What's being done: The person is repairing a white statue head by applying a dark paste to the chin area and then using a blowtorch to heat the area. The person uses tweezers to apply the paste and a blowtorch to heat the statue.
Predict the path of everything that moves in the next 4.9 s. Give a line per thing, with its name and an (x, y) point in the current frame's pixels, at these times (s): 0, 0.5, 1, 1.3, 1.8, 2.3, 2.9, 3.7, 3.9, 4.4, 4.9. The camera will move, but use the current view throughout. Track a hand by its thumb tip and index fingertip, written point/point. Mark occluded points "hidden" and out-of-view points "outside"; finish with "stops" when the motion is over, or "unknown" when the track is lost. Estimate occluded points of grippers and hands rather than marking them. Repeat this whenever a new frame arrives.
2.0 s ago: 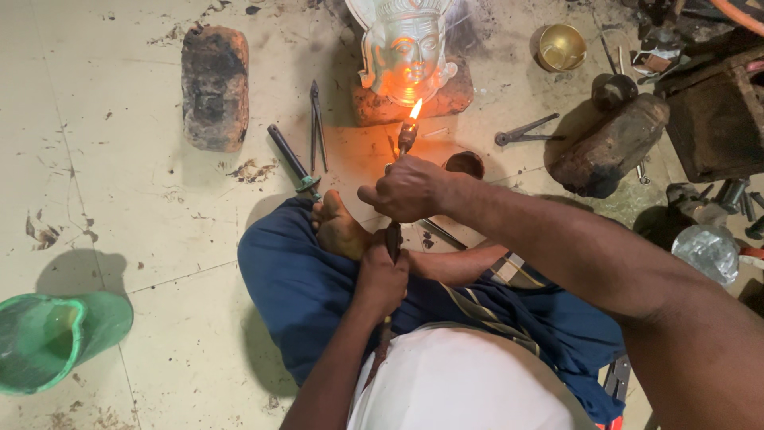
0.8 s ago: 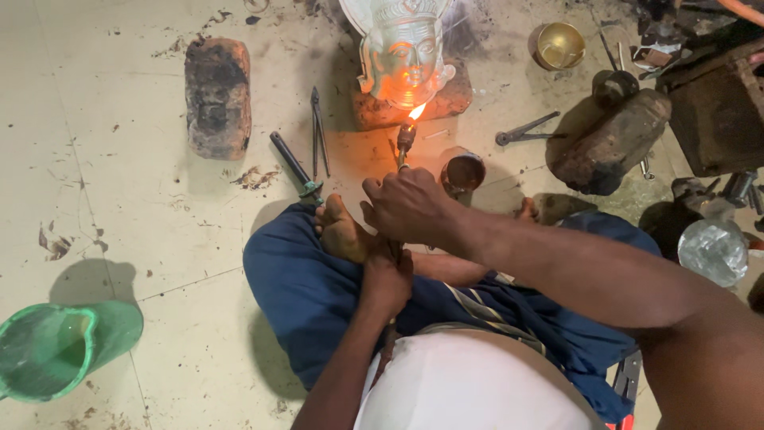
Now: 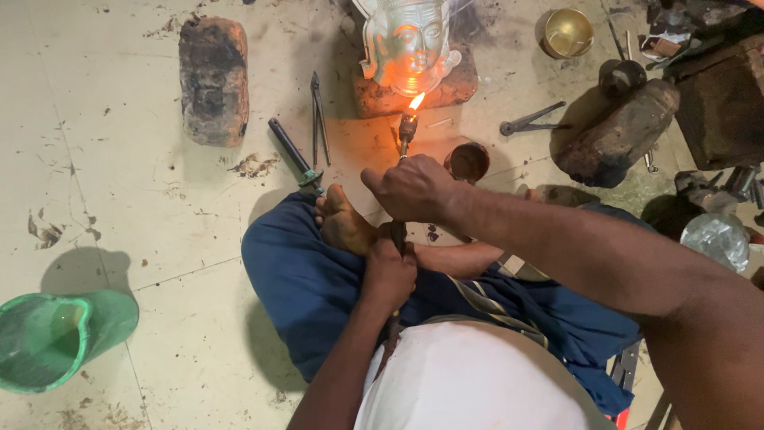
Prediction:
brass blowtorch: (400, 203) (401, 203) (403, 202) (403, 201) (405, 201) (406, 202) (407, 201) (381, 182) (379, 167) (370, 177) (330, 179)
left hand: (410, 244)/(405, 237) (411, 247)/(405, 239) (412, 246)/(405, 236) (412, 245)/(403, 229) (414, 245)/(405, 229) (414, 249)/(407, 233) (415, 249)/(407, 231) (369, 222)/(384, 217) (360, 213)/(359, 191) (355, 162)/(343, 168) (314, 152)/(311, 182)
right hand: (389, 193)/(387, 181) (391, 197)/(387, 182) (392, 199)/(389, 186) (391, 201)/(389, 188) (393, 203)/(393, 192) (395, 205)/(396, 195) (396, 205)/(401, 195) (399, 228)/(387, 216) (367, 234)/(354, 223) (365, 233)/(351, 221) (325, 232)/(329, 225)

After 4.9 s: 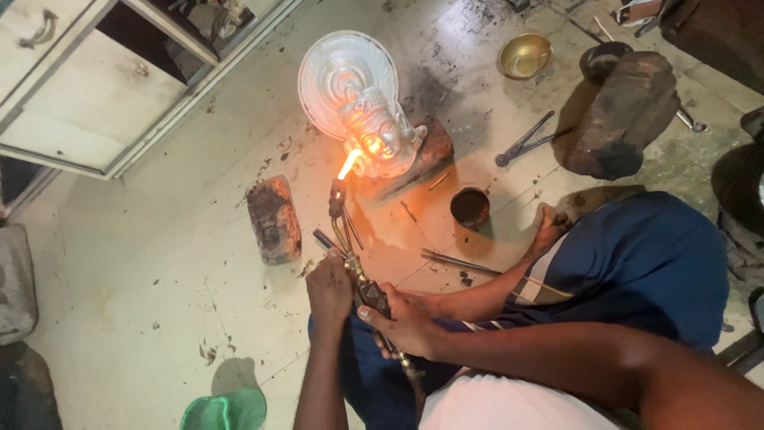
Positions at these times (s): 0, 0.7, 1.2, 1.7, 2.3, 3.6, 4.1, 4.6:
brass blowtorch: (356, 266) (337, 277) (331, 277) (329, 277) (330, 278) (382, 262) (410, 266) (401, 266)
left hand: (334, 252)/(345, 273) (305, 266)/(321, 284) (303, 267)/(320, 286) (303, 269)/(321, 287) (309, 272)/(301, 269) (409, 288)/(406, 288) (427, 299)/(412, 285) (425, 294)/(419, 285)
right hand: (361, 311)/(369, 303) (343, 323)/(352, 302) (343, 321)/(352, 294) (341, 320)/(349, 294) (342, 319)/(351, 296) (428, 261)/(434, 257) (400, 287)/(389, 263) (392, 279)/(378, 265)

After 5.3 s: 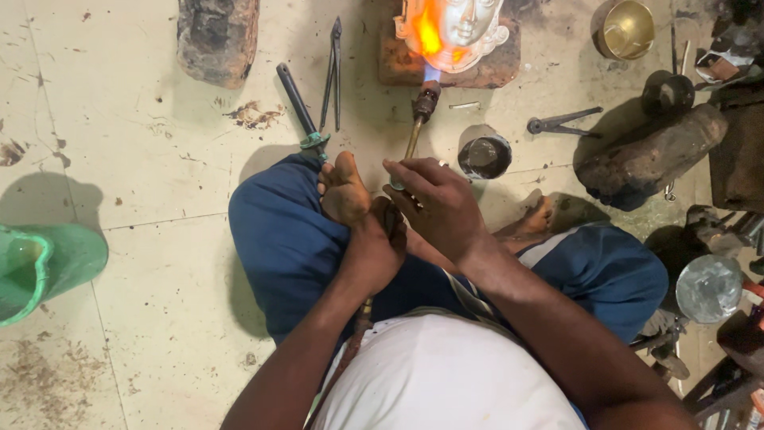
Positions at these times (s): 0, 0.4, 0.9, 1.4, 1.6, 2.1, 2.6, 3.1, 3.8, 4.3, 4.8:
right hand: (392, 195)/(388, 165) (393, 194)/(389, 167) (393, 196)/(388, 168) (391, 205)/(399, 174) (402, 210)/(396, 181) (389, 183)/(395, 166) (394, 186)/(399, 178) (389, 188)/(387, 159) (385, 195)/(396, 182) (394, 192)/(398, 177) (381, 185)/(389, 172)

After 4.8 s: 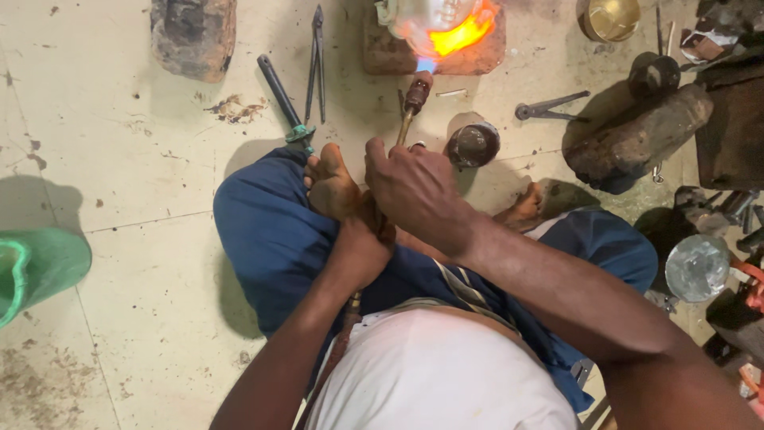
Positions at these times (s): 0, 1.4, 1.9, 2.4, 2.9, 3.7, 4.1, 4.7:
brass blowtorch: (390, 176) (381, 179) (382, 179) (383, 178) (382, 179) (383, 177) (367, 176) (369, 176)
metal tweezers: hidden (504, 151) (497, 145) (496, 146) (495, 140) (498, 68) (465, 61) (460, 62)
left hand: (389, 220)/(387, 200) (388, 220)/(372, 201) (388, 220)/(376, 208) (390, 219)/(379, 208) (387, 223)/(375, 213) (388, 221)/(375, 205) (386, 217)/(380, 232) (387, 218)/(380, 233)
right hand: (368, 174)/(376, 161) (525, 176)/(520, 161) (510, 151)/(513, 156) (510, 149)/(515, 156) (513, 146)/(509, 152) (527, 85)/(521, 78) (490, 75)/(481, 64) (487, 75)/(477, 65)

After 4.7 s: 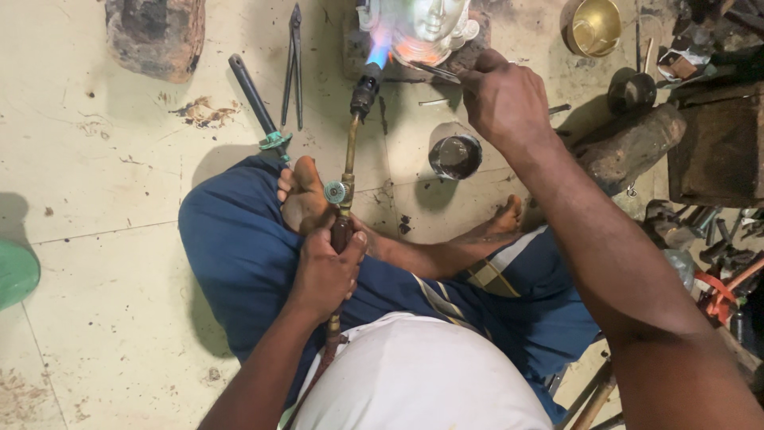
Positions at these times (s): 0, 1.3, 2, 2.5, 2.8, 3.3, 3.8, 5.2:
brass blowtorch: (346, 189) (320, 182) (319, 180) (313, 180) (310, 179) (313, 180) (349, 186) (371, 196)
metal tweezers: (443, 73) (478, 160) (484, 165) (488, 113) (490, 76) (467, 70) (515, 74) (516, 185)
left hand: (364, 233)/(357, 247) (348, 229)/(341, 223) (347, 230)/(341, 224) (345, 229)/(337, 222) (343, 228)/(336, 220) (343, 227)/(336, 219) (364, 238)/(359, 235) (373, 236)/(367, 223)
right hand: (469, 88)/(459, 77) (493, 171)/(489, 167) (504, 182)/(496, 174) (531, 154)/(525, 147) (524, 104)/(511, 78) (505, 124)/(493, 77) (542, 99)/(536, 83) (355, 208)/(358, 176)

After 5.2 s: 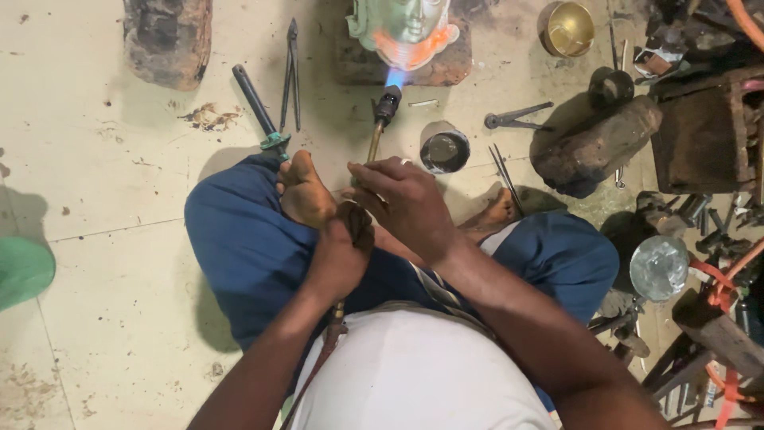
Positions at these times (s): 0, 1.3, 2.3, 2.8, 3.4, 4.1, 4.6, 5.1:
brass blowtorch: (364, 185) (345, 192) (268, 198) (308, 189) (358, 181) (363, 180) stops
long thin metal rod: hidden hidden (610, 180) (691, 174) (516, 150) (454, 165) (479, 130) (508, 160)
left hand: (368, 227)/(362, 215) (355, 234)/(349, 237) (281, 238)/(279, 233) (322, 230)/(317, 226) (367, 226)/(364, 222) (370, 225)/(369, 220) stops
right hand: (348, 194)/(349, 162) (497, 238)/(503, 232) (650, 160)/(649, 161) (704, 204)/(707, 180) (607, 214)/(601, 197) (493, 177)/(490, 178) (513, 137)/(509, 141) (545, 163)/(539, 171)

